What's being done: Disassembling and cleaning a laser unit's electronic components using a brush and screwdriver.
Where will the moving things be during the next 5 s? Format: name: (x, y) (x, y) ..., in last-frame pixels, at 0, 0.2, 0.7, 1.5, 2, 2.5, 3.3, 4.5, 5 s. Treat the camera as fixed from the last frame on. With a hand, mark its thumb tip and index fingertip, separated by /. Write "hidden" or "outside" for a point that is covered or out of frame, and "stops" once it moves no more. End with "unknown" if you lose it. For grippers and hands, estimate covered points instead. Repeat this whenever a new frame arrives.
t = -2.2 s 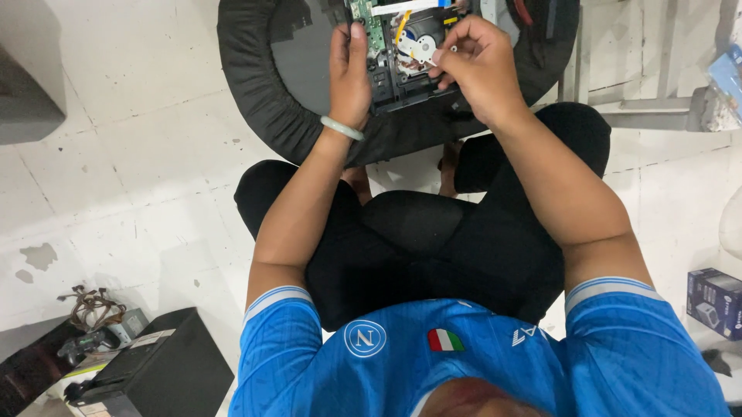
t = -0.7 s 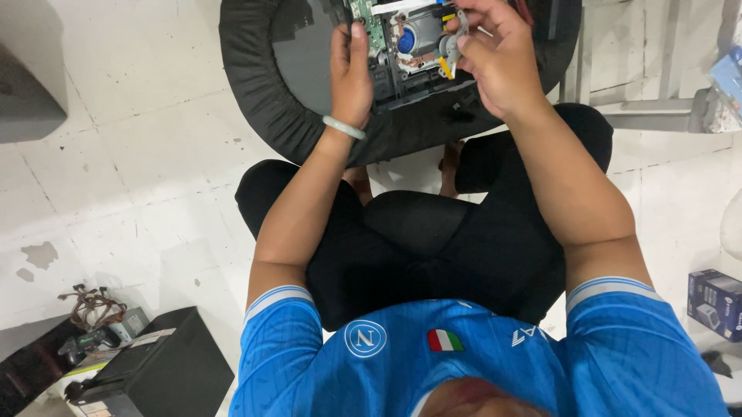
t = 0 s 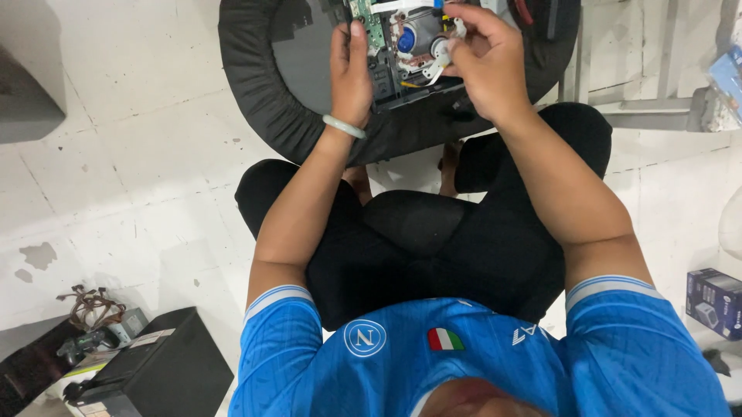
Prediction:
metal motor plate with yellow ribbon: (442, 53) (426, 48) (416, 43) (431, 37) (426, 46) (413, 50) (409, 51) stops
left hand: (354, 34)/(363, 42) (349, 30)/(361, 39) (352, 34)/(362, 45) (349, 35)/(360, 42) (358, 36)/(366, 37) (365, 40)/(373, 41) (359, 38)/(369, 44) (349, 34)/(357, 23) (392, 53)/(364, 23)
right hand: (450, 42)/(445, 11) (441, 45)/(456, 45) (426, 56)/(434, 44) (441, 49)/(433, 19) (424, 48)/(430, 34) (415, 49)/(423, 40) (412, 50)/(414, 38) (452, 20)/outside (418, 50)/outside

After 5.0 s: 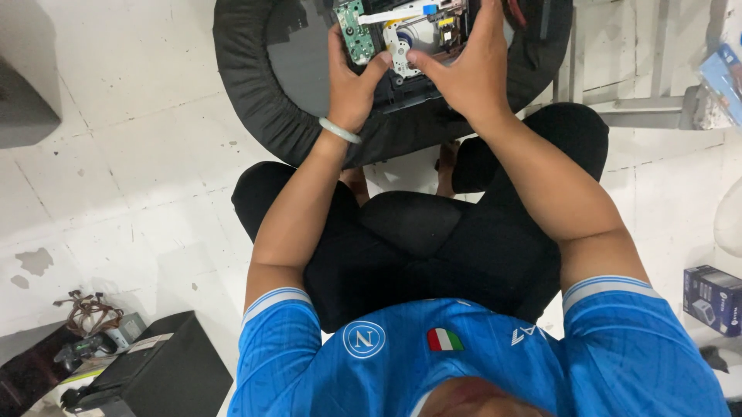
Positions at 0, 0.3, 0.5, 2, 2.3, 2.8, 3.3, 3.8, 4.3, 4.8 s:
metal motor plate with yellow ribbon: (400, 52) (399, 56) (391, 54) (390, 76) (398, 65) (400, 47) (405, 46) (405, 46) (407, 48) (406, 55)
black laser pickup with yellow label: (446, 30) (443, 33) (435, 29) (434, 67) (445, 47) (443, 21) (446, 23) (448, 21) hidden hidden
left hand: (387, 54)/(358, 25) (387, 50)/(355, 23) (383, 47)/(349, 20) (380, 64)/(351, 24) (386, 58)/(360, 23) (375, 39)/(339, 21) (383, 41)/(366, 23) (382, 41)/(364, 23) (391, 47)/(369, 24) (391, 46)/(373, 28)
right hand: (413, 51)/outside (409, 50)/outside (409, 56)/outside (411, 84)/(479, 33) (413, 68)/(486, 2) (412, 61)/(419, 47) (409, 65)/(418, 61) (407, 63)/(417, 52) (406, 49)/(414, 43) (410, 47)/(409, 39)

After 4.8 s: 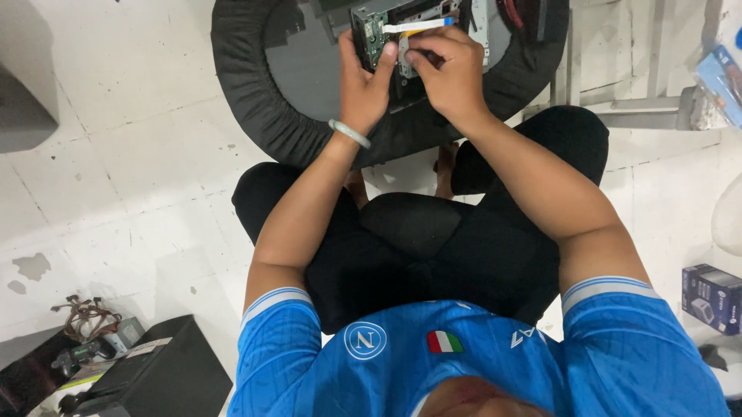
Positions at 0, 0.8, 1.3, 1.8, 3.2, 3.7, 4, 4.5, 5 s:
open optical drive chassis: (412, 44) (420, 47) (408, 44) (399, 39) (316, 5) (316, 11) (328, 12) (381, 37) (407, 48)
metal motor plate with yellow ribbon: (406, 58) (416, 61) (418, 60) (506, 7) hidden hidden hidden hidden hidden
left hand: (391, 49)/(373, 31) (398, 51)/(379, 29) (380, 42)/(365, 22) (346, 25)/(337, 7) outside outside outside (320, 25)/outside (364, 33)/(359, 11)
right hand: (409, 49)/(409, 42) (413, 58)/(423, 53) (417, 58)/(424, 55) (515, 1)/outside unknown

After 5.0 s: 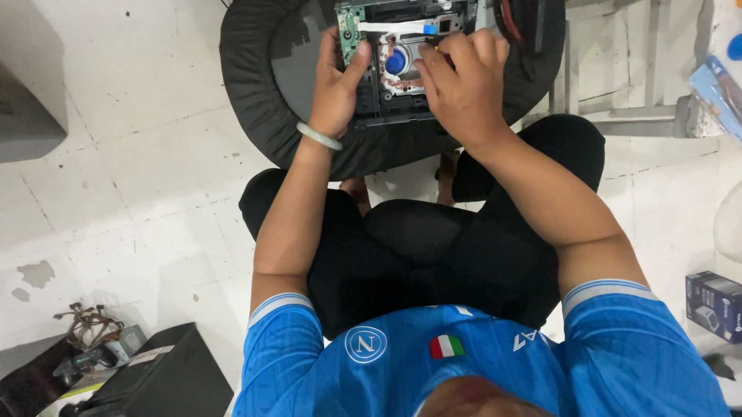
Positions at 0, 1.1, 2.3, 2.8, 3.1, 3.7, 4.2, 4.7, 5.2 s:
black laser pickup with yellow label: hidden hidden hidden (439, 50) (434, 49) (425, 50) (417, 63) (417, 65) (403, 53)
left hand: (364, 46)/(360, 25) (373, 54)/(368, 35) (378, 54)/(371, 38) (365, 48)/(359, 28) (360, 49)/(345, 20) (394, 48)/(393, 57) (389, 43)/(388, 63) (384, 50)/(389, 67) (376, 46)/(380, 55)
right hand: (419, 55)/(422, 45) (422, 46)/(424, 45) (413, 51)/(418, 49) (503, 11)/outside (465, 36)/(465, 4) (451, 36)/(450, 10) (441, 44)/(435, 23) (446, 41)/(446, 16) (444, 39)/(435, 23)

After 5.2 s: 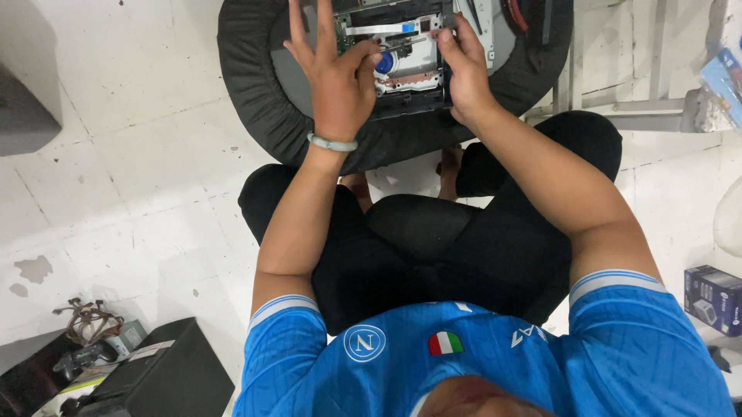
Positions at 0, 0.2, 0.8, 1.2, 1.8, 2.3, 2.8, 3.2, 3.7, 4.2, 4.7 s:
open optical drive chassis: (400, 58) (398, 58) (369, 62) (342, 76) (343, 78) stops
black laser pickup with yellow label: (403, 49) (396, 47) (331, 34) (323, 35) (328, 35) (328, 36) (361, 47) (405, 58) (425, 53) (440, 55) (435, 60)
thin metal guide rod: (397, 45) (389, 41) (300, 34) (295, 34) (299, 33) (296, 35) (362, 34) (403, 45) (414, 48) (420, 71) (435, 80)
left hand: (376, 42)/(380, 51) (365, 39)/(368, 47) (296, 41)/(297, 34) (291, 37)/(290, 37) (296, 37)/(296, 37) (297, 38)/(297, 36) (332, 41)/(330, 43) (383, 59)/(382, 53) (390, 58)/(389, 51) (389, 65)/(399, 53) (401, 71)/(401, 69)
right hand: (446, 35)/(436, 18) (447, 33)/(438, 15) (412, 23)/outside (362, 47)/(374, 22) (368, 62)/(375, 30) (367, 64)/(372, 35) (405, 29)/(391, 21) (406, 73)/(407, 53) (422, 67)/(424, 41) (440, 53)/(440, 48) (454, 50)/(435, 55)

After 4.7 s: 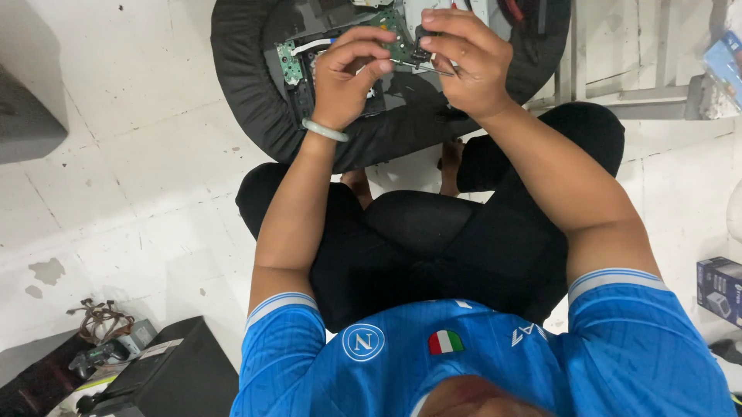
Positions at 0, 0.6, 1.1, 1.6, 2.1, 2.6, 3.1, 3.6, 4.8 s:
black laser pickup with yellow label: (423, 47) (428, 44) (424, 48) (411, 59) (419, 56) (420, 44) (427, 33) (408, 46) (414, 56)
thin metal guide rod: (424, 68) (400, 58) (417, 65) (415, 73) (402, 51) (407, 36) (399, 29) (410, 29) (409, 59)
left hand: (390, 60)/(390, 59) (371, 50)/(368, 49) (381, 57)/(381, 56) (382, 56)/(385, 53) (363, 46)/(383, 61) (376, 48)/(377, 47) (378, 48)/(369, 35) (378, 43)/(378, 43) (382, 55)/(386, 50)
right hand: (442, 37)/(422, 43) (437, 35)/(430, 38) (434, 40)/(425, 43) (411, 63)/(414, 49) (412, 74)/(420, 40) (421, 59)/(429, 33) (428, 48)/(428, 32) (408, 64)/(411, 52) (409, 61)/(414, 43)

